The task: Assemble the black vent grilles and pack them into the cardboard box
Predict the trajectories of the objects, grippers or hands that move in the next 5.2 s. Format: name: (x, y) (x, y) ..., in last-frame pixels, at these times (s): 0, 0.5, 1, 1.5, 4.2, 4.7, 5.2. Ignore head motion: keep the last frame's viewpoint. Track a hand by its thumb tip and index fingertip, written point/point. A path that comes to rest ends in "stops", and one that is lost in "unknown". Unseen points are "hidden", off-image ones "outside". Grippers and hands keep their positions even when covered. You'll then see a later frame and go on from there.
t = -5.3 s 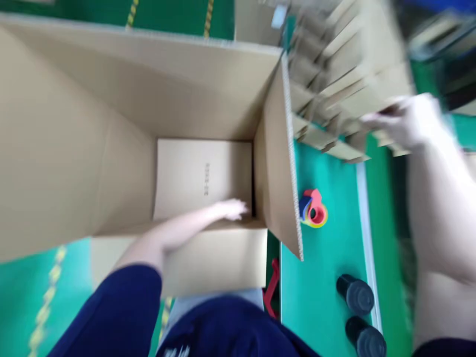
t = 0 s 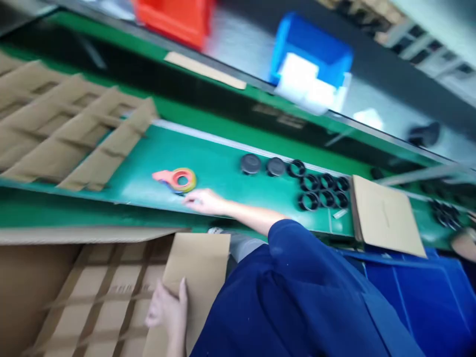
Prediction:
assembled black vent grille: (251, 164) (251, 164) (252, 170) (159, 312) hidden hidden hidden
assembled black vent grille: (276, 167) (276, 167) (271, 177) (246, 250) hidden hidden hidden
black louvered vent face: hidden (388, 174) (388, 174) (388, 174) (388, 174) (381, 168) (366, 169)
left hand: (184, 280)/(160, 278) (239, 224)/(229, 210) (266, 180)/(257, 162) (185, 309)/(136, 321) (311, 176)/(303, 169) unknown
right hand: (202, 212)/(197, 214) (282, 212)/(278, 203) (275, 187)/(270, 168) (261, 260)/(224, 247) (349, 205)/(342, 201) (385, 163)/(379, 164) unknown

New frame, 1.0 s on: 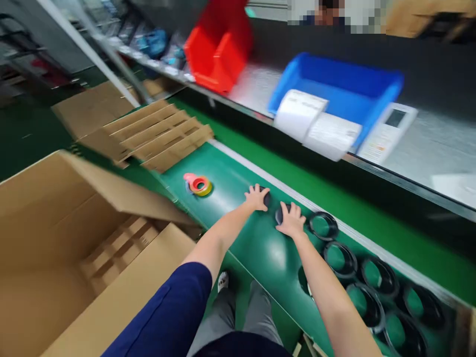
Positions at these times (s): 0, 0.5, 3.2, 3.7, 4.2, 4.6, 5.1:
assembled black vent grille: (264, 198) (125, 262) hidden hidden hidden (106, 254) (106, 254)
assembled black vent grille: (283, 215) (185, 265) hidden hidden hidden (126, 236) (126, 236)
black louvered vent face: outside outside outside outside outside (379, 263) (352, 292)
left hand: (268, 215)/(270, 192) (130, 273)/(108, 254) (333, 240)/(328, 227) unknown
right hand: (278, 228)/(283, 204) (180, 284)/(168, 246) (385, 337)/(376, 319) outside unknown

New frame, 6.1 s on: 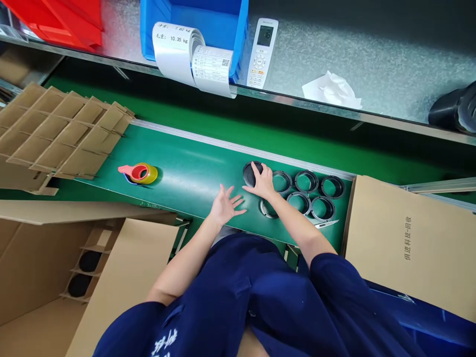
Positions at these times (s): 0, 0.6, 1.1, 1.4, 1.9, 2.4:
black louvered vent face: (253, 174) (246, 165) (154, 272) (52, 333) (54, 269) (68, 264)
black plastic vent ring: (253, 178) (250, 173) (189, 251) (128, 281) (95, 247) (106, 245)
left hand: (222, 184)/(239, 187) (203, 212)/(211, 213) (177, 246)/(176, 236) (101, 302)/(107, 286) (111, 318)/(97, 318) (108, 319)/(78, 330)
right hand: (241, 195)/(247, 169) (242, 178)/(246, 159) (200, 258)/(166, 242) (142, 283)/(95, 279) (97, 257)/(83, 241) (103, 255)/(97, 238)

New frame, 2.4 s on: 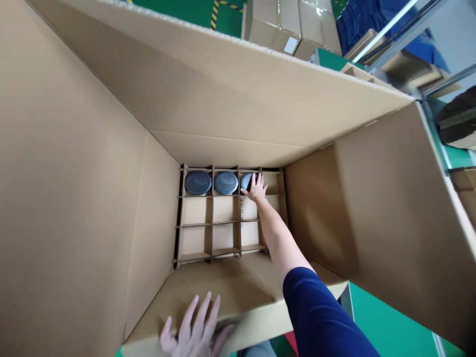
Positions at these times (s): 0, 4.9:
left hand: (226, 320)/(218, 299) outside
right hand: (242, 190)/(256, 174) (359, 18)/(367, 24)

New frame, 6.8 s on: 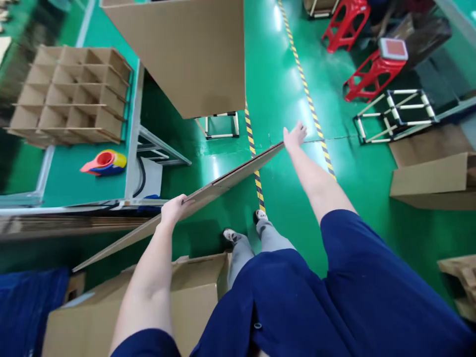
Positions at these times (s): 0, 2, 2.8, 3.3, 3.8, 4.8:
foldable cardboard carton: (190, 205) (200, 187) (233, 193) (221, 175) (232, 180) (239, 182)
left hand: (192, 201)/(187, 205) (129, 200)/(120, 214) (213, 197)/(214, 193) (215, 201)/(215, 194) (208, 192)/(202, 192) (219, 185)/(207, 181)
right hand: (284, 130)/(294, 124) (263, 147)/(256, 137) (230, 201)/(220, 199) (217, 179)/(207, 178) (245, 181)/(240, 169) (247, 190)/(238, 188)

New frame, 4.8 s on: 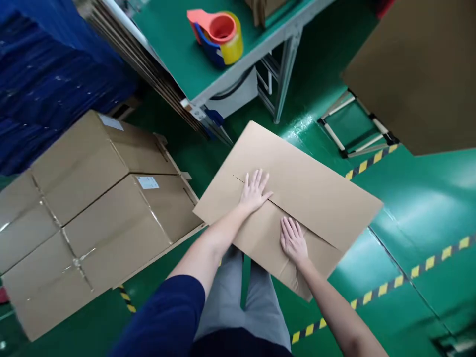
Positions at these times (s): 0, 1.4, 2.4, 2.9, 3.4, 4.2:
red and blue tape dispenser: (218, 38) (233, 176) (247, 187) (244, 184) (244, 186) (355, 264)
foldable cardboard carton: (286, 206) (287, 205) (287, 207) (287, 207) (287, 207) (274, 190)
left hand: (270, 193)/(267, 174) (258, 207)/(262, 204) (208, 146)/(205, 150) (227, 161)/(226, 161) (226, 145)/(230, 150) (235, 150)/(232, 136)
right hand: (283, 235)/(279, 220) (233, 185)/(244, 182) (242, 190)/(256, 194) (241, 189)/(256, 193) (241, 190)/(252, 192) (348, 267)/(358, 270)

